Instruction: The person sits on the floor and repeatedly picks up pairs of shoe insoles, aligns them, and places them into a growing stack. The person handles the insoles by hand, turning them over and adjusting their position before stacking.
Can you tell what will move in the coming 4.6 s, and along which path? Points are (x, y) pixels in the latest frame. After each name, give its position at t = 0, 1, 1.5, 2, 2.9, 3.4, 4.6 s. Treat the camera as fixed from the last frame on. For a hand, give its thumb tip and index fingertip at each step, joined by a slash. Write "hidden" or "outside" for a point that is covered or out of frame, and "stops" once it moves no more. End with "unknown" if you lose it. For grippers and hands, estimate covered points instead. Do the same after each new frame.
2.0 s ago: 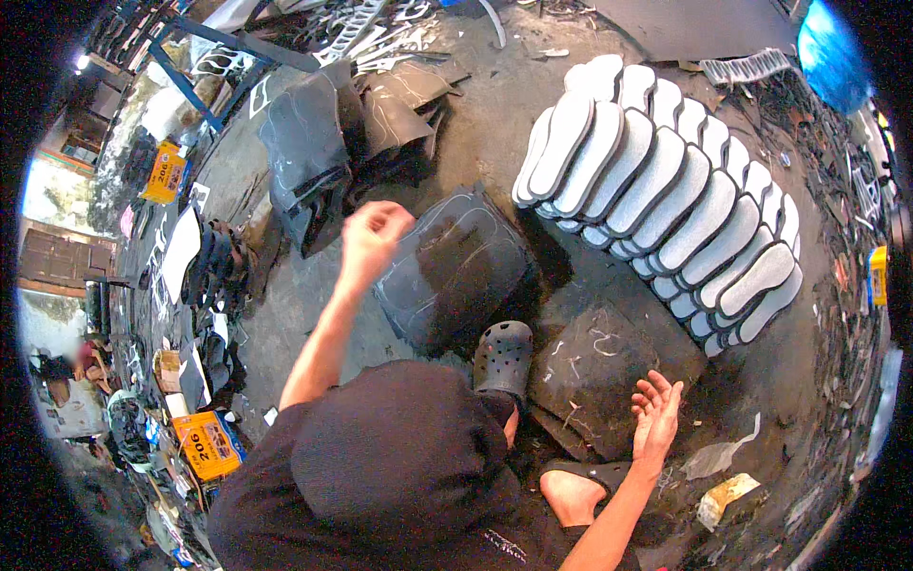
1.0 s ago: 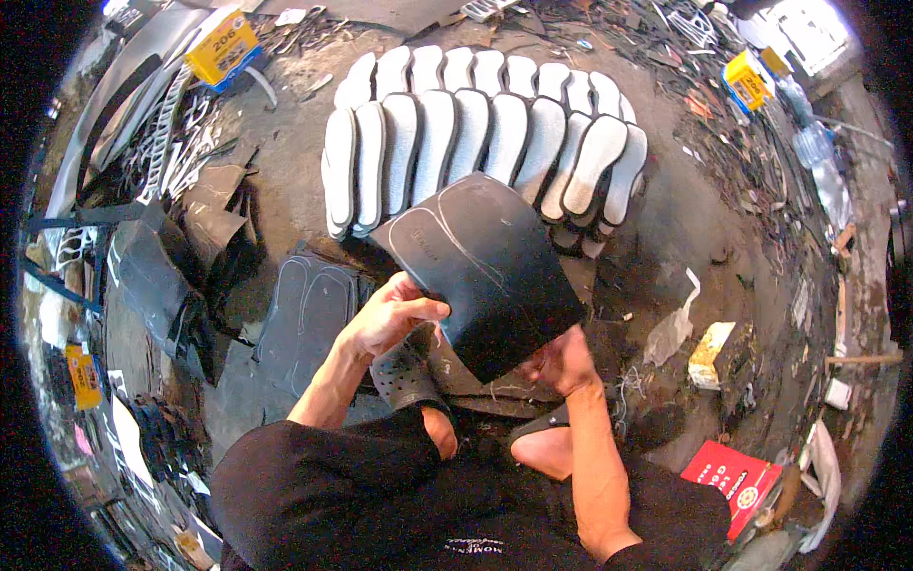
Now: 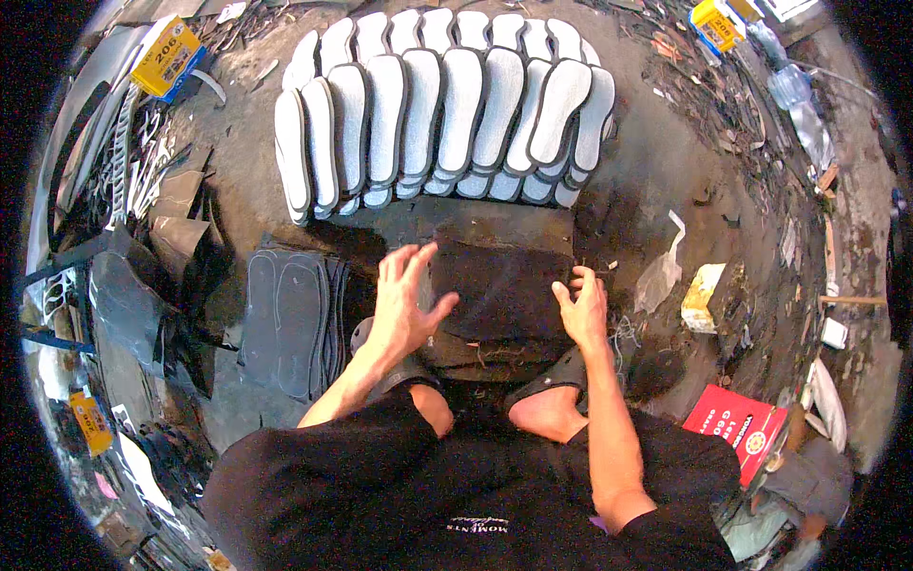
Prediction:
white insole with dark underside: (559, 110) (522, 101) (602, 156) (686, 245) (618, 263) (674, 295) (531, 296)
white insole with dark underside: hidden (511, 107) (494, 129) (416, 86) (410, 98) stops
left hand: (448, 294)/(435, 245) (436, 268)/(419, 226) (448, 186)/(457, 145) (395, 119)/(377, 99) (437, 290)/(454, 268) (433, 355)/(463, 332) (445, 279)/(443, 264)
right hand: (556, 279)/(576, 262) (515, 129)/(542, 97) (635, 243)/(655, 165) (643, 279)/(662, 219) (650, 290)/(649, 269) (673, 299)/(659, 271) (595, 291)/(602, 268)

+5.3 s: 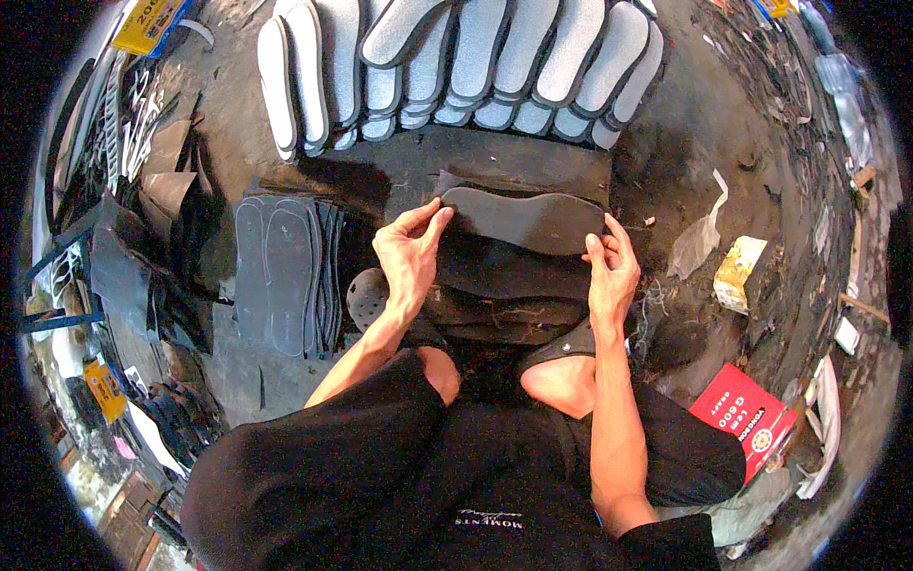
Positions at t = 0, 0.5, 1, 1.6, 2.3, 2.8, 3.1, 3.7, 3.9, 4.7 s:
black rubber sheet with traced outlines: (516, 257) (516, 257) (516, 257) (516, 257) (516, 257) (516, 257) (516, 257) (516, 257) (527, 240) (531, 225)
white insole with dark underside: (522, 221) (526, 219) (529, 218) (511, 219) (537, 210) stops
white insole with dark underside: outside outside outside outside outside outside outside (758, 230) (756, 258) (713, 219)
left hand: (449, 211)/(437, 199) (447, 212)/(435, 202) (448, 206)/(434, 205) (452, 207)/(447, 189) (460, 229)/(477, 196) (456, 223)/(476, 195) (454, 217)/(472, 192) (475, 295)/(493, 264) (480, 243)/(479, 239) (474, 227)/(480, 217)
right hand: (590, 237)/(606, 216) (587, 236)/(603, 217) (585, 234)/(598, 218) (541, 162)/(566, 123) outside outside outside (792, 292)/(798, 269) (787, 330)/(791, 312) (752, 297)/(751, 280)

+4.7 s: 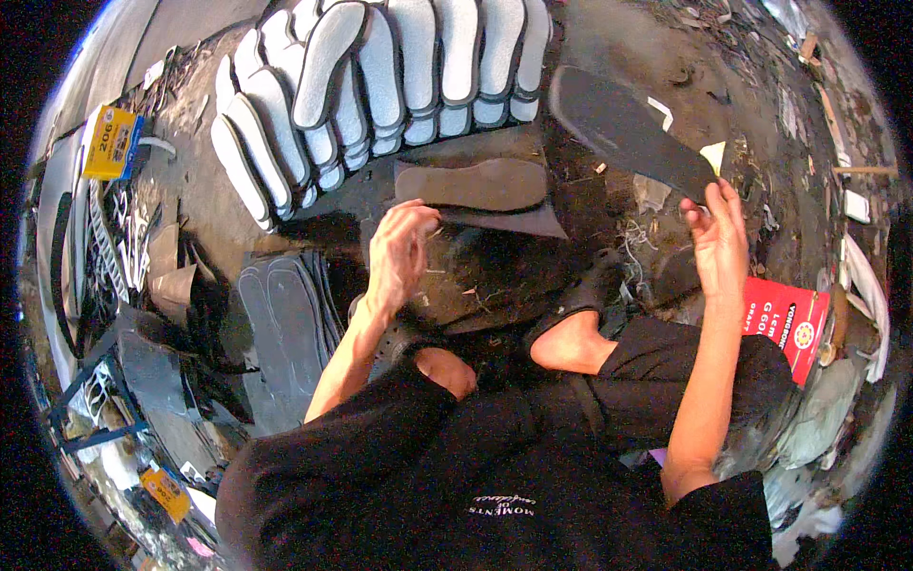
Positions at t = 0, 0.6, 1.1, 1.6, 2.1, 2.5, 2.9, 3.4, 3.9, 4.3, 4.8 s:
black rubber sheet with traced outlines: (481, 211) (477, 210) (477, 210) (477, 210) (477, 210) (477, 210) (477, 210) (477, 210) (477, 208) (414, 183) (430, 205)
white insole with dark underside: (472, 186) (472, 186) (472, 186) (472, 186) (472, 186) (472, 186) (472, 186) (472, 186) (468, 182) (416, 155) (435, 192)
white insole with dark underside: (632, 133) (480, 229) (483, 233) (484, 236) (484, 236) (482, 236) (481, 235) (482, 235) (478, 234) (389, 216) (382, 232)
left hand: (434, 231)/(436, 221) (416, 237)/(404, 226) (417, 241)/(405, 230) (418, 242)/(408, 235) (419, 238)/(408, 237) (423, 236)/(407, 233) (423, 237)/(409, 235) (421, 235)/(408, 238) (425, 239)/(401, 230) (390, 204)/(390, 192) (431, 217)/(421, 200)
right hand: (715, 190)/(710, 177) (558, 221)/(562, 207) (556, 229)/(560, 215) (553, 232)/(560, 219) (552, 232)/(559, 219) (553, 232)/(559, 220) (554, 230)/(561, 217) (552, 229)/(562, 217) (559, 228)/(558, 218) (508, 260)/(510, 241) (469, 195)/(463, 185)

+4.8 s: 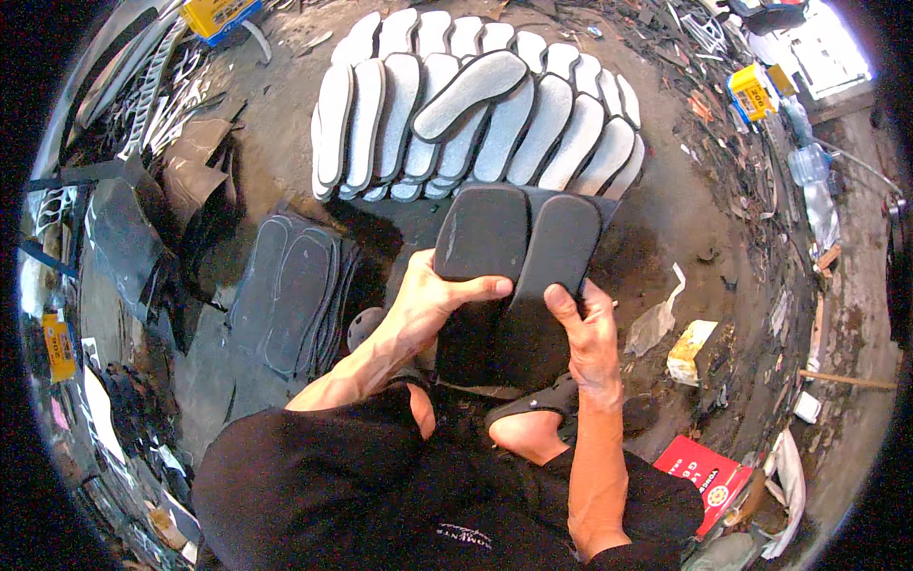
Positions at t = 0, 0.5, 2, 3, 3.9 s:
black rubber sheet with traced outlines: (521, 278) (519, 285) (504, 209) (427, 235) (122, 245)
white insole with dark underside: (551, 278) (560, 280) hidden (474, 215) hidden
white insole with dark underside: (476, 278) (481, 282) hidden (412, 243) hidden
left hand: (507, 285)/(498, 265) (506, 292)/(500, 277) (442, 270)/(426, 190) (429, 304)/(427, 274) (278, 285)/(250, 266)
right hand: (548, 286)/(538, 272) (532, 277)/(564, 234) (569, 259)/(555, 235) (476, 300)/(471, 276) (502, 292)/(492, 285)

